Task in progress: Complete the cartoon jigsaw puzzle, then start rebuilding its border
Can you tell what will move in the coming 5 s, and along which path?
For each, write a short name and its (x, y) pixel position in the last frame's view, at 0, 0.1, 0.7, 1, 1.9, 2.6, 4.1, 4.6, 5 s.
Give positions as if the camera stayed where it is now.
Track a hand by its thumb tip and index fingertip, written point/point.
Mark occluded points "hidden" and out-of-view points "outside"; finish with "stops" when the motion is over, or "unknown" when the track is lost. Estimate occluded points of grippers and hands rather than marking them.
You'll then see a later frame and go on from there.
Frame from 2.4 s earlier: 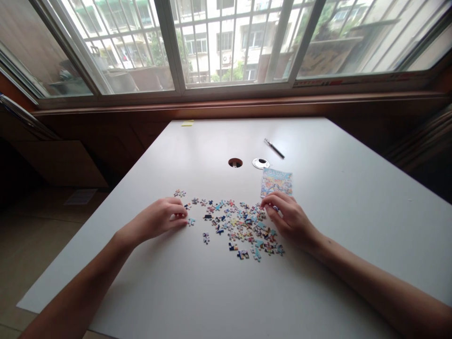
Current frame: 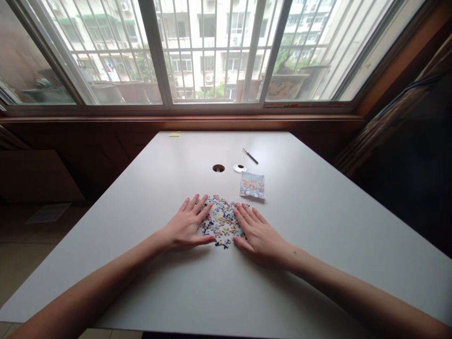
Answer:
pile of jigsaw pieces: (222, 221) (219, 222) (191, 212) (191, 212) (182, 200) stops
turquoise jigsaw piece: hidden hidden hidden hidden (226, 207) (228, 206) (248, 197) stops
pale multicolored jigsaw piece: hidden hidden hidden hidden hidden hidden hidden (224, 217) (245, 201)
left hand: (215, 241)/(215, 204) (218, 242)/(217, 205) (193, 229)/(195, 196) (186, 231)/(191, 201) (189, 207)/(191, 210) (220, 241)/(230, 229) (220, 241)/(221, 214) (216, 239)/(221, 234) (214, 231)/(214, 220)
right hand: (234, 238)/(232, 211) (229, 239)/(226, 212) (192, 219)/(194, 196) (222, 223)/(214, 206) (241, 218)/(232, 213) (240, 218)/(229, 211) (241, 229)/(233, 225) (240, 231)/(227, 224) (248, 209)/(247, 207)

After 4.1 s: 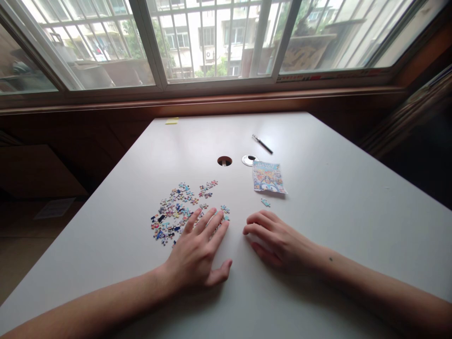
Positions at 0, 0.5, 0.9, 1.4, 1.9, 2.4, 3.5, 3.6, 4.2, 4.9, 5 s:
pale multicolored jigsaw piece: hidden (236, 231) (261, 206) stops
teal jigsaw piece: hidden (222, 230) (222, 230) (222, 230) (247, 227) hidden hidden hidden (263, 214) stops
light blue jigsaw piece: hidden hidden hidden hidden hidden hidden (207, 243) (207, 243) (228, 261) (265, 219) (263, 218)
navy patterned jigsaw piece: hidden hidden hidden hidden hidden hidden (200, 257) (200, 257) (200, 257) (205, 260) (221, 275)
left hand: (230, 261)/(231, 224) (226, 259)/(232, 252) (222, 247)/(221, 231) (224, 247)/(223, 224) (226, 255)/(237, 241) (223, 252)/(233, 242) (190, 236)/(196, 240) (191, 242)/(197, 245) (203, 264)/(220, 250) (206, 263)/(210, 260) (213, 271)/(223, 266)
right hand: (257, 244)/(247, 238) (257, 247)/(239, 238) (264, 214)/(263, 212) (259, 230)/(252, 228) (255, 233)/(249, 233) (264, 210)/(259, 210) (265, 213)/(257, 213) (265, 214)/(257, 215) (259, 263)/(238, 255) (270, 221)/(269, 227) (261, 264)/(248, 260)

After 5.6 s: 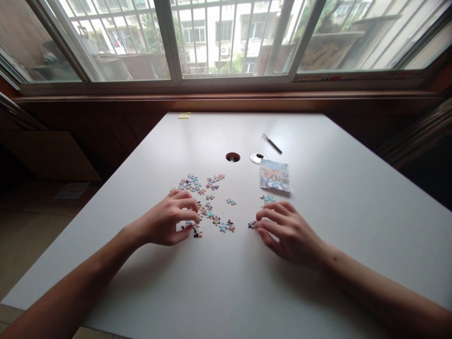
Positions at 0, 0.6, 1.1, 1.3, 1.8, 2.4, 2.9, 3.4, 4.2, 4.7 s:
navy patterned jigsaw piece: (251, 225) (264, 207) hidden hidden hidden hidden hidden hidden hidden hidden
navy and orange jigsaw piece: (198, 234) (230, 253) (262, 211) (262, 209) hidden hidden hidden hidden hidden hidden
aqua jigsaw piece: hidden hidden hidden (209, 210) (223, 217) (247, 215) hidden hidden hidden hidden
left hand: (191, 225)/(198, 228) (221, 250)/(227, 248) (208, 242)/(216, 245) (199, 223)/(204, 230) (204, 227)/(220, 215) (199, 217)/(208, 219) (192, 207)/(197, 211) (187, 204)/(192, 208) (193, 205)/(202, 209) (192, 213)/(202, 219)
right hand: (262, 229)/(259, 231) (253, 271)/(234, 256) (265, 213)/(263, 214) (266, 212)/(263, 211) (262, 225)/(253, 218) (261, 233)/(249, 222) (260, 226)/(251, 214) (260, 228)/(250, 218) (259, 228)/(249, 218) (263, 217)/(256, 206)

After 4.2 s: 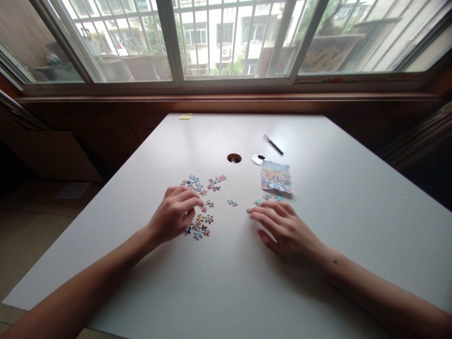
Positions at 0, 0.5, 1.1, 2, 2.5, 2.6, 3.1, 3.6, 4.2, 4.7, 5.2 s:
pink and orange jigsaw piece: (210, 218) (213, 220) (219, 222) stops
blue and yellow jigsaw piece: hidden hidden hidden (170, 220) (170, 220) (169, 221) (169, 225) (169, 227) (213, 261) (231, 237) hidden
left hand: (195, 207)/(204, 211) (193, 214)/(204, 220) (183, 211)/(196, 220) (169, 206)/(178, 220) (166, 211)/(183, 226) (163, 210)/(178, 227) (157, 213)/(173, 229) (148, 224)/(170, 233) (183, 237)/(198, 245) (177, 207)/(182, 214) (173, 210)/(179, 217)
right hand: (261, 230)/(251, 220) (265, 219)/(258, 208) (264, 221)/(257, 210) (264, 221)/(256, 211) (264, 221)/(256, 211) (264, 221)/(256, 211) (263, 221)/(256, 211) (264, 221)/(256, 211) (258, 279)/(232, 259) (254, 272)/(231, 247) (267, 215)/(264, 211)

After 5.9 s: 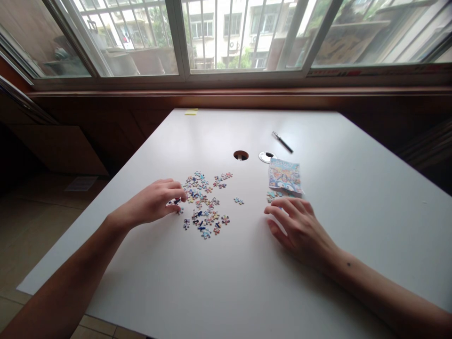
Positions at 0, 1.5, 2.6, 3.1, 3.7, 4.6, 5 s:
sky blue jigsaw piece: (180, 210) (248, 230) (255, 225) (260, 218) (268, 208) stops
dark navy jigsaw piece: (177, 201) (174, 204) (178, 206) (231, 268) (255, 222) (266, 214) (266, 214)
orange and green jigsaw piece: hidden hidden hidden hidden (193, 206) (230, 262) (229, 252)
left hand: (182, 208)/(185, 204) (177, 204)/(175, 206) (179, 208)/(179, 209) (230, 265)/(233, 272) (193, 205)/(197, 207) (229, 255)/(232, 261) (193, 210)/(203, 213)
right hand: (272, 221)/(267, 215) (265, 254)/(251, 246) (266, 244)/(256, 240) (269, 230)/(261, 225) (266, 248)/(251, 237) (265, 267)/(249, 265) (265, 279)/(249, 274)

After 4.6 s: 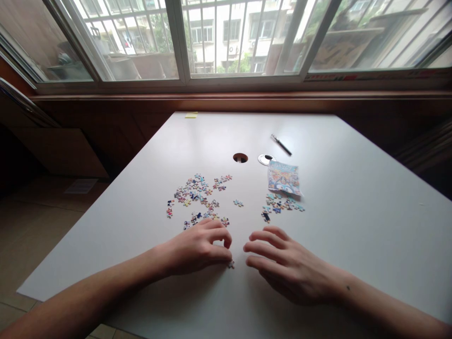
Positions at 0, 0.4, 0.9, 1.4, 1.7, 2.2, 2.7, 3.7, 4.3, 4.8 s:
orange and green jigsaw piece: (230, 264) (229, 254) (248, 234) (258, 220) (257, 220) (257, 220) (257, 220) hidden hidden hidden
gray-blue jigsaw piece: (238, 203) (238, 203) (238, 203) (238, 203) (238, 203) (238, 203) (238, 203) (238, 203) (238, 203) (260, 228)
left hand: (229, 257)/(232, 263) (193, 212)/(204, 216) (193, 215)/(205, 219) (194, 209)/(204, 213) (197, 208)/(201, 213) (197, 206)/(200, 208) (207, 220)/(216, 221) (223, 236)/(237, 225) (225, 229)/(230, 217) (213, 215)/(211, 218)
right hand: (265, 269)/(249, 267) (264, 281)/(249, 276) (264, 257)/(251, 247) (267, 237)/(258, 229) (267, 236)/(258, 230) (267, 237)/(258, 231) (267, 237)/(259, 232) (265, 239)/(254, 229) (266, 238)/(257, 231) (266, 238)/(259, 232)

